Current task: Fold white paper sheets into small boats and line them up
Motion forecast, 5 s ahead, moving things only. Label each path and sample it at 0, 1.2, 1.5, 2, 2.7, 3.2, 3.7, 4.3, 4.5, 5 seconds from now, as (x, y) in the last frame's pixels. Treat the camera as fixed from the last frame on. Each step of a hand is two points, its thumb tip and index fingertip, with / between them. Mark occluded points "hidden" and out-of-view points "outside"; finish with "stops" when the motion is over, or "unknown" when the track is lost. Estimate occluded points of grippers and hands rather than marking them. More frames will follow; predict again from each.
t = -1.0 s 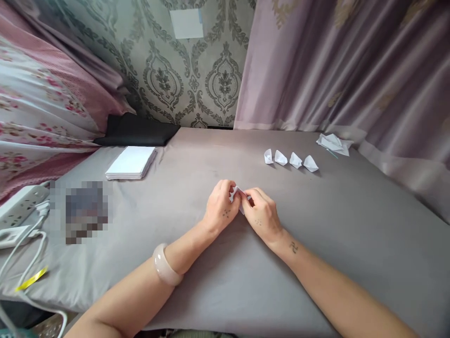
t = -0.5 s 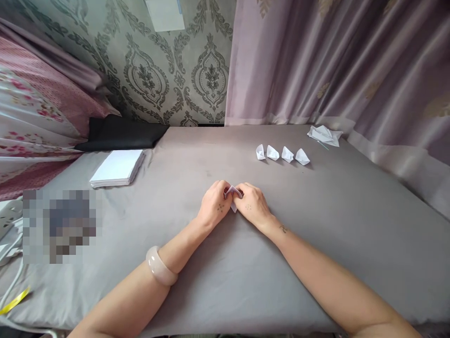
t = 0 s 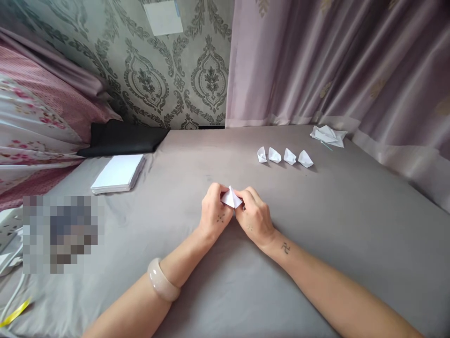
left hand: (224, 198)/(228, 194) (230, 201)/(234, 205) (230, 204)/(234, 207) (226, 205)/(232, 208) (229, 210)/(231, 210) (230, 209)/(231, 209) (228, 200)/(227, 204) (230, 198)/(226, 204) (231, 199)/(226, 204) (228, 205)/(236, 209)
right hand: (239, 197)/(234, 195) (247, 204)/(235, 199) (246, 205)/(233, 203) (250, 208)/(235, 206) (249, 215)/(237, 213) (240, 211)/(234, 210) (243, 202)/(240, 208) (243, 201)/(245, 209) (243, 201)/(245, 210) (245, 205)/(234, 204)

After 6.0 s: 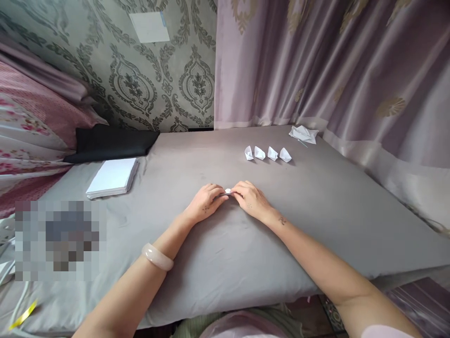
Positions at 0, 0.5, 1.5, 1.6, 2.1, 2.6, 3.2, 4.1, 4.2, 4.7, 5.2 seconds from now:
left hand: (226, 196)/(227, 195) (222, 191)/(224, 194) (219, 194)/(222, 199) (219, 194)/(222, 200) (224, 206)/(221, 208) (225, 198)/(223, 192) (225, 186)/(226, 193) (221, 184)/(222, 191) (221, 184)/(223, 192) (221, 184)/(222, 192) (224, 186)/(225, 189)
right hand: (234, 193)/(229, 196) (231, 192)/(230, 195) (233, 198)/(228, 200) (234, 198)/(229, 200) (236, 205)/(228, 200) (241, 203)/(237, 206) (231, 189)/(230, 196) (230, 185)/(227, 194) (229, 186)/(225, 193) (228, 188)/(224, 195) (228, 193)/(227, 197)

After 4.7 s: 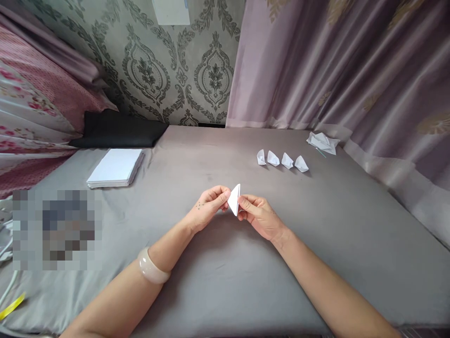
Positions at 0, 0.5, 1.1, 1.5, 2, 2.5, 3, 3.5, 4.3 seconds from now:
white paper boat: (234, 200) (237, 201) (232, 194) (231, 195) (234, 198) (235, 205) (237, 207) (236, 206) (238, 217)
left hand: (231, 192)/(231, 201) (234, 195)/(233, 197) (230, 198)/(230, 197) (228, 198)/(228, 193) (227, 203)/(235, 191) (233, 211)/(235, 201) (233, 212)/(238, 201) (237, 216)/(233, 203) (238, 222)/(237, 220)
right hand: (239, 199)/(232, 205) (237, 203)/(235, 206) (237, 197)/(236, 202) (240, 198)/(238, 205) (242, 204)/(231, 186) (242, 215)/(232, 198) (243, 217)/(236, 199) (241, 216)/(235, 200) (243, 223)/(242, 223)

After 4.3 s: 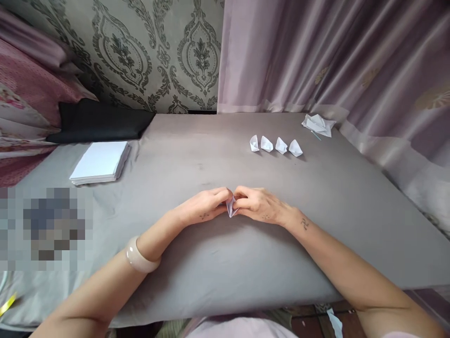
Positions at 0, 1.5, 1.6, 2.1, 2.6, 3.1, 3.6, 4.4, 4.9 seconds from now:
white paper boat: (231, 205) (231, 197) (232, 196) (231, 196) (230, 196) (229, 195) (228, 200) stops
left hand: (230, 210)/(230, 208) (225, 203)/(231, 203) (224, 203)/(228, 204) (225, 204)/(226, 205) (227, 203)/(229, 204) (226, 200)/(227, 204) (230, 193)/(229, 195) (229, 194)/(227, 197) (227, 194)/(226, 199)
right hand: (235, 210)/(234, 211) (238, 202)/(235, 205) (240, 201)/(236, 204) (240, 202)/(234, 203) (233, 204)/(235, 206) (234, 200)/(235, 204) (236, 201)/(234, 207) (230, 195)/(230, 197) (231, 194)/(234, 200)

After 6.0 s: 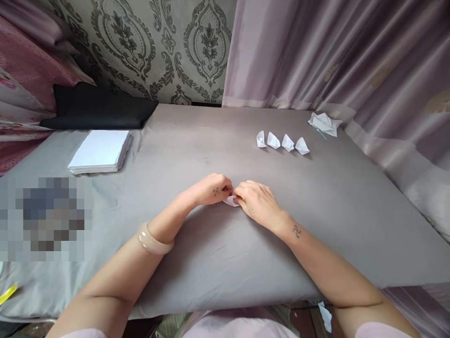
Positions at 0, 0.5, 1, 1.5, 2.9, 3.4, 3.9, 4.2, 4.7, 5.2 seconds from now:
white paper boat: (231, 200) (230, 201) (229, 201) (229, 199) (232, 186) (232, 187) (231, 190) (250, 146) (250, 138) (250, 138)
left hand: (229, 192)/(228, 199) (227, 193)/(228, 199) (225, 192)/(230, 198) (228, 190)/(228, 195) (230, 178)/(233, 173) (234, 183)/(236, 185) (235, 183)/(232, 189) (218, 154)/(217, 162) (218, 160)/(219, 164) (218, 163)/(220, 167)
right hand: (237, 197)/(239, 203) (231, 198)/(233, 203) (229, 199)/(231, 205) (233, 197)/(233, 206) (244, 196)/(237, 199) (242, 193)/(236, 196) (242, 194)/(235, 197) (255, 156)/(248, 156) (261, 142)/(256, 140) (264, 146)/(258, 144)

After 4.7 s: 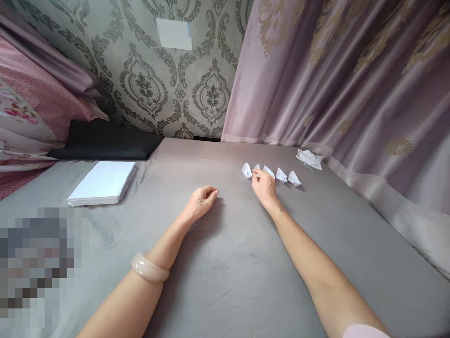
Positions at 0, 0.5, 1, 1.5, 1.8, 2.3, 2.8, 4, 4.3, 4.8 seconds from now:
white paper sheet: (102, 180) (102, 180) (102, 180) (102, 180) (102, 180) (110, 179) (112, 179) (232, 215) (240, 216) (236, 220)
left hand: (219, 192)/(219, 196) (219, 195)/(220, 198) (218, 195)/(220, 197) (164, 187)/(165, 186) (66, 188)/(68, 185) (111, 183)/(109, 178) (116, 190)/(110, 184) (229, 222)/(228, 224) (237, 249)/(237, 216) (222, 232)/(231, 232)
right hand: (257, 175)/(252, 173) (259, 178)/(254, 176) (259, 184)/(255, 181) (248, 223)/(241, 221) (245, 221)/(240, 219) (244, 220)/(241, 220) (244, 220)/(241, 220) (245, 228)/(231, 217) (252, 226)/(236, 221) (251, 233)/(237, 229)

